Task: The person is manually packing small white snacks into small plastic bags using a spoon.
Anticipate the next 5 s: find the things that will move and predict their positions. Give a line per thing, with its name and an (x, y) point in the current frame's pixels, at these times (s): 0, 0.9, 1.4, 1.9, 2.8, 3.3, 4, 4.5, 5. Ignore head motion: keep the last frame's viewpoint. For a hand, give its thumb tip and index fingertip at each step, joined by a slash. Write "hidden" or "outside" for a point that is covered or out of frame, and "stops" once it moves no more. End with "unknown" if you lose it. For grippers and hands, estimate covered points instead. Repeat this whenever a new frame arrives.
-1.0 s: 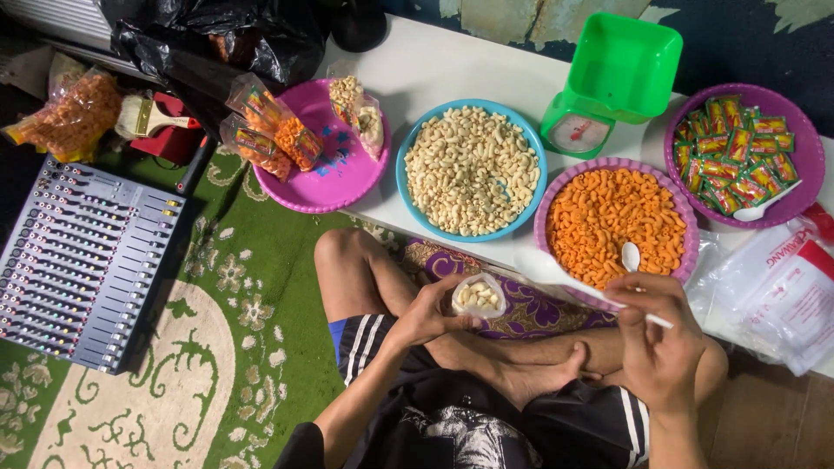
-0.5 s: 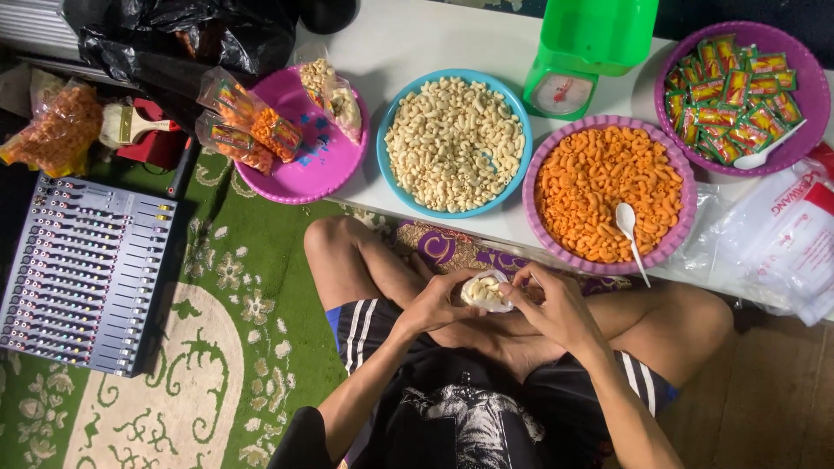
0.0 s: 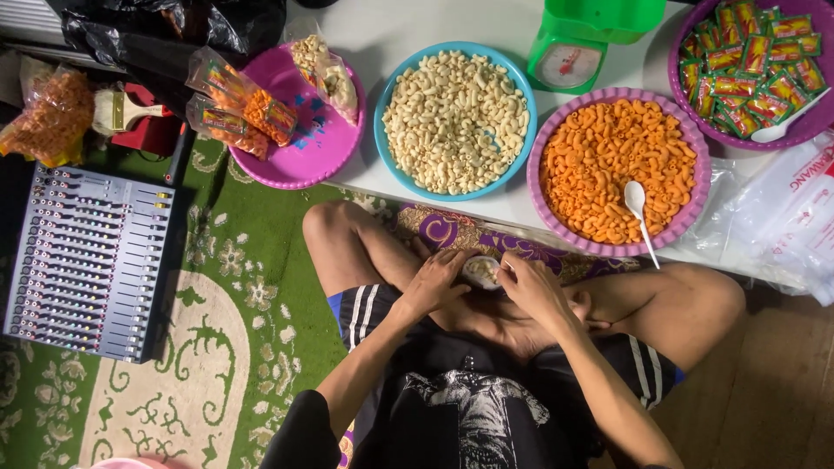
small clear plastic bag of white snacks: (481, 272) (486, 280) (478, 298) (470, 293) (438, 248) (409, 202) (409, 177) stops
white plastic spoon: hidden hidden hidden (559, 293) (539, 211) (508, 155) (499, 129) stops
left hand: (469, 292)/(477, 250) (478, 305)/(480, 277) (490, 318)/(491, 262) (471, 303)/(475, 270) (451, 262)/(438, 229) (426, 218)/(408, 194) (414, 189)/(395, 158) (418, 191)/(398, 163) (418, 194)/(399, 167)
right hand: (497, 272)/(506, 281) (499, 278)/(511, 286) (493, 294)/(504, 300) (491, 318)/(482, 304) (569, 193)/(552, 198) (547, 163)/(538, 158) (526, 142)/(519, 142) (525, 144)/(514, 143) (534, 140)/(523, 138)

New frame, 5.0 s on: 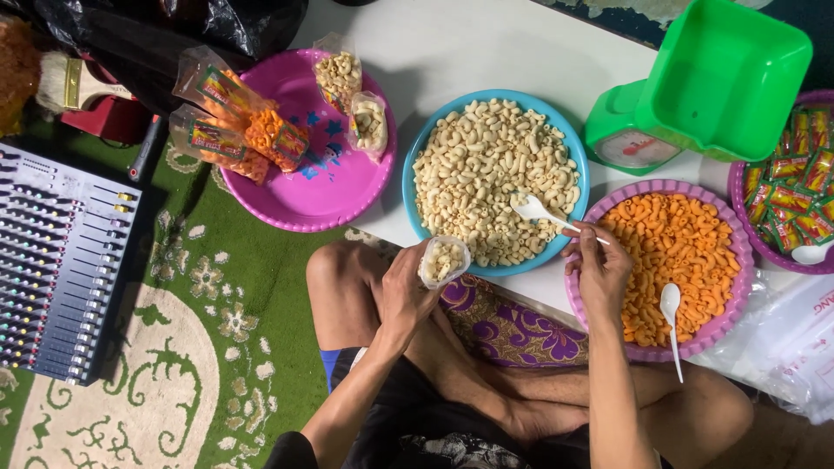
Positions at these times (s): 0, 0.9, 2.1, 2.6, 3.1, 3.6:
small clear plastic bag of white snacks: (443, 262) (485, 324) (479, 385) (505, 367) (546, 413) (532, 419)
white plastic spoon: (555, 220) (542, 387) (561, 275) stops
left hand: (451, 274)/(433, 241) (473, 339)/(472, 300) (486, 390)/(488, 378) (514, 407)/(515, 348) (566, 457)/(559, 401) (559, 450)/(566, 420)
right hand: (588, 233)/(575, 226) (581, 413)/(563, 392) (572, 290)/(567, 272) (570, 373)/(571, 339) (560, 427)/(567, 395) (553, 410)/(561, 396)

